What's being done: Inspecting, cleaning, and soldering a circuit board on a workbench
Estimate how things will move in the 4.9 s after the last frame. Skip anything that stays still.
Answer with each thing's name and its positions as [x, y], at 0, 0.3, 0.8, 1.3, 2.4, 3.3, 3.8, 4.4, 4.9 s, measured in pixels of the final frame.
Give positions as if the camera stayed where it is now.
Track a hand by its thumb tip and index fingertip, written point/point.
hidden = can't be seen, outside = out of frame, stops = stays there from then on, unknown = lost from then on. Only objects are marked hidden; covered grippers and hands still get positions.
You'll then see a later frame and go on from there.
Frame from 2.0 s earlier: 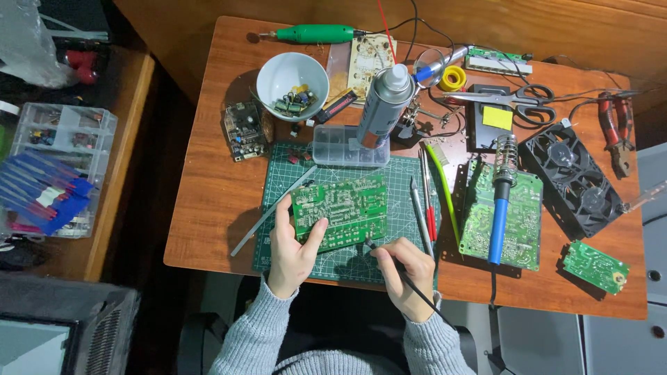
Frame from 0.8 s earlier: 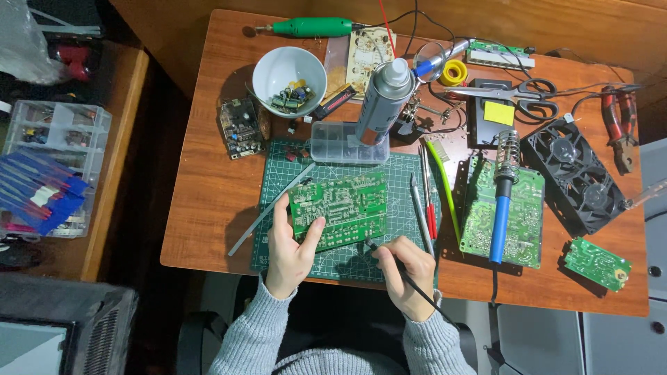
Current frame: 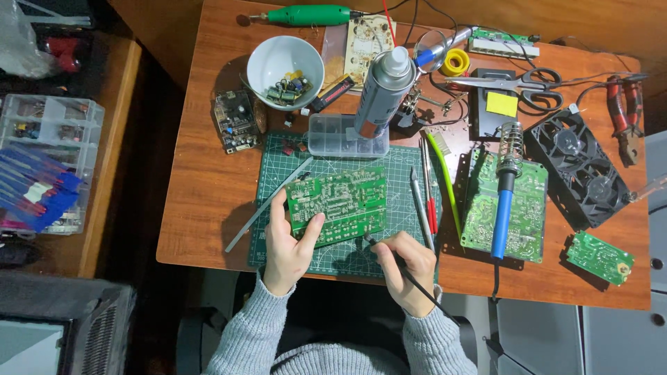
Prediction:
right hand: [381, 243]/[374, 253] [381, 243]/[374, 253] [382, 242]/[375, 253] [381, 244]/[374, 252] [381, 242]/[373, 251] [385, 240]/[375, 252] [395, 245]/[376, 245] [385, 244]/[372, 243] [403, 249]/[373, 240]

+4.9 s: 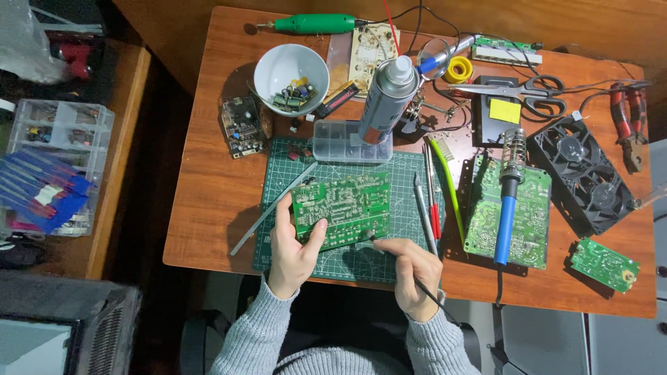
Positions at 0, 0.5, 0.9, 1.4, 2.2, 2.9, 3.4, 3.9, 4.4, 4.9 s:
right hand: [405, 255]/[377, 245] [402, 248]/[375, 249] [394, 245]/[377, 243] [400, 241]/[383, 241] [404, 240]/[385, 240] [395, 240]/[384, 256] [390, 244]/[382, 245] [390, 244]/[388, 253] [387, 244]/[386, 258] [385, 248]/[378, 250]

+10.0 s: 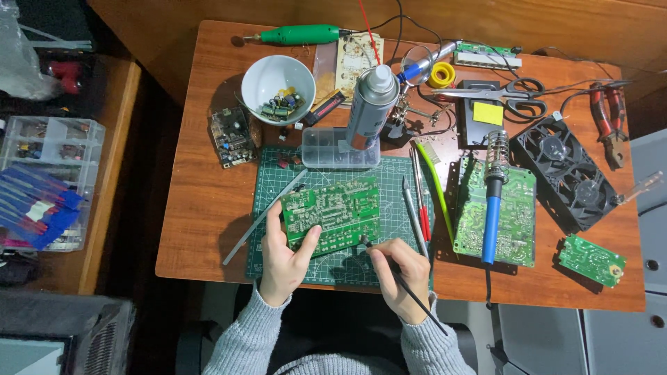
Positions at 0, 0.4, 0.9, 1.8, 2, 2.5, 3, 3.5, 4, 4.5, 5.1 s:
thin black-handled brush: [404, 285] [404, 286] [404, 285] [403, 284] [404, 285] [404, 286] [404, 285] [404, 286] [411, 278] [420, 281] [416, 281]
right hand: [376, 249]/[369, 257] [375, 250]/[369, 257] [375, 250]/[369, 256] [375, 249]/[368, 255] [375, 249]/[369, 255] [375, 250]/[368, 255] [376, 250]/[369, 255] [375, 250]/[368, 256] [376, 247]/[372, 252] [403, 252]/[384, 248] [398, 247]/[376, 254]

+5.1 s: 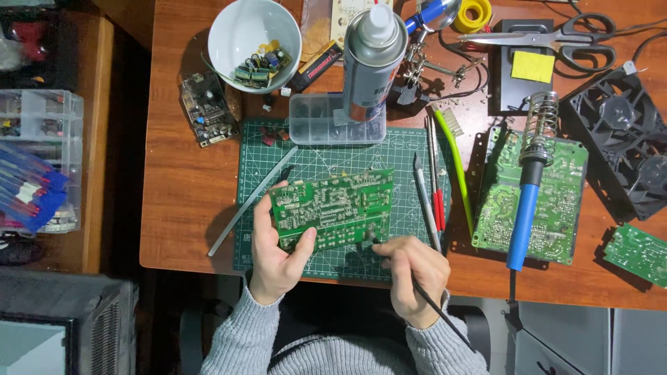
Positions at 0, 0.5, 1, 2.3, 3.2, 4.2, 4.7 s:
green circuit board with tan component side: [331, 210] [333, 218] [335, 218] [334, 219] [318, 216] [332, 203] [332, 201]
thin black-handled brush: [421, 290] [422, 292] [408, 285] [409, 283] [438, 281] [424, 237] [425, 192]
left hand: [312, 228]/[283, 186] [310, 230]/[272, 179] [312, 231]/[273, 177] [312, 231]/[275, 180] [301, 238]/[238, 201] [285, 217]/[256, 170] [300, 223]/[273, 179]
right hand: [401, 248]/[376, 252] [408, 253]/[379, 256] [386, 258]/[367, 246] [384, 251]/[376, 246] [425, 243]/[404, 224] [409, 219]/[408, 214] [411, 225]/[403, 206]

